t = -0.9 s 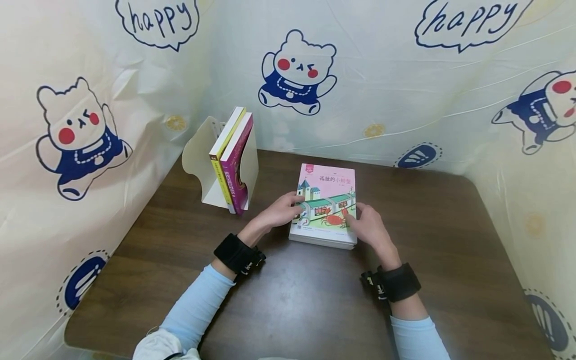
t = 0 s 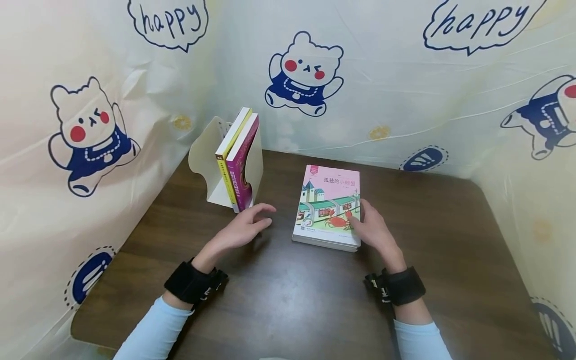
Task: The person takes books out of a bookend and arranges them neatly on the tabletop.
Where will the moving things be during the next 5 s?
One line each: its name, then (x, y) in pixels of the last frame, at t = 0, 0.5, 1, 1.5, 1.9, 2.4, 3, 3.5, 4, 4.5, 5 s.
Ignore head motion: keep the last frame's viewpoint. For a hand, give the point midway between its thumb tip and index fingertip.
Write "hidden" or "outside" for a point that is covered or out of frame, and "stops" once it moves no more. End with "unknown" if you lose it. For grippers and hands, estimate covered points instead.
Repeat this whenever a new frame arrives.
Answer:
yellow book: (230, 161) (230, 161) (230, 161) (231, 161) (230, 162) (226, 169) (227, 170) (225, 175) (224, 178) (223, 178) (219, 183)
left hand: (265, 216) (222, 204) (221, 179) (223, 174) (222, 174) (217, 184) (224, 179) (221, 185) (222, 184) (221, 183) (215, 190)

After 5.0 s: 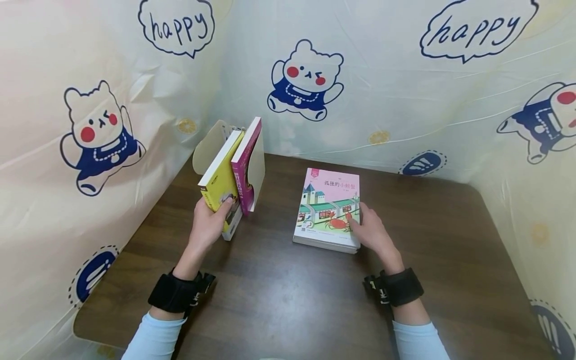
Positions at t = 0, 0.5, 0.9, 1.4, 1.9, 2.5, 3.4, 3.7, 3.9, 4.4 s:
yellow book: (222, 184) (219, 192) (217, 198) (213, 206) (211, 210) (210, 215) (222, 217) (227, 212) (231, 209) (243, 204)
left hand: (218, 191) (215, 199) (210, 205) (205, 213) (201, 218) (200, 223) (211, 225) (216, 221) (220, 218) (233, 210)

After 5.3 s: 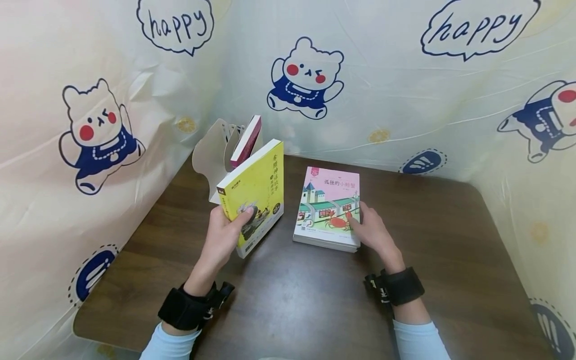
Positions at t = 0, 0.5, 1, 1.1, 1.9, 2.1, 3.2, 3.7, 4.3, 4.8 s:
yellow book: (255, 197) (259, 192) (265, 191) (267, 191) (280, 191) (287, 192) (304, 197) (308, 197) stops
left hand: (243, 199) (245, 193) (249, 188) (250, 187) (259, 180) (265, 179) (282, 180) (285, 178) (276, 179) (278, 180)
right hand: (346, 209) (346, 208) (348, 201) (348, 201) (334, 201) (327, 201) (319, 205) (323, 205) stops

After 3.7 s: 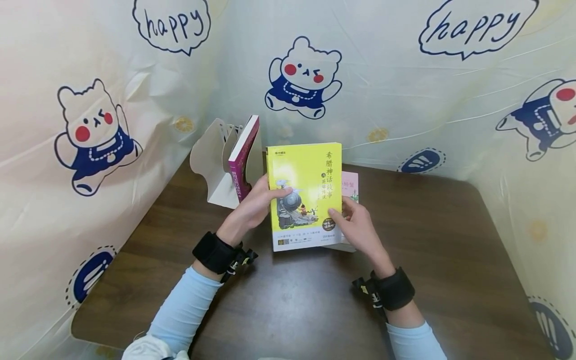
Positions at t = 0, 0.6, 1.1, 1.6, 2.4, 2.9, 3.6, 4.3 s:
yellow book: (306, 197) (308, 197) (308, 195) (309, 193) (310, 192) (312, 191) (320, 188) (326, 189)
left hand: (283, 178) (274, 180) (276, 180) (276, 185) (274, 180) (275, 186) (282, 187) (289, 186)
right hand: (322, 205) (324, 206) (324, 206) (323, 206) (323, 205) (325, 203) (334, 203) (339, 203)

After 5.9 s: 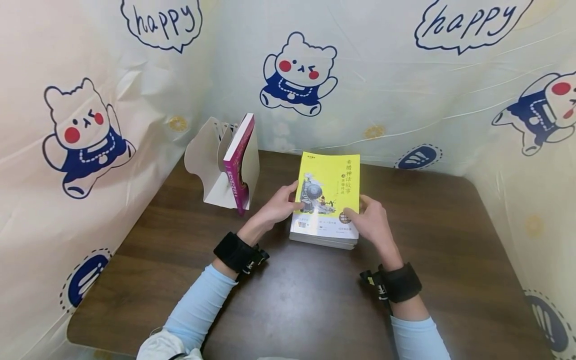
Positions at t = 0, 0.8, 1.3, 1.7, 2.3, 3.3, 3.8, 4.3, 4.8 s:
left hand: (296, 192) (297, 195) (297, 196) (299, 199) stops

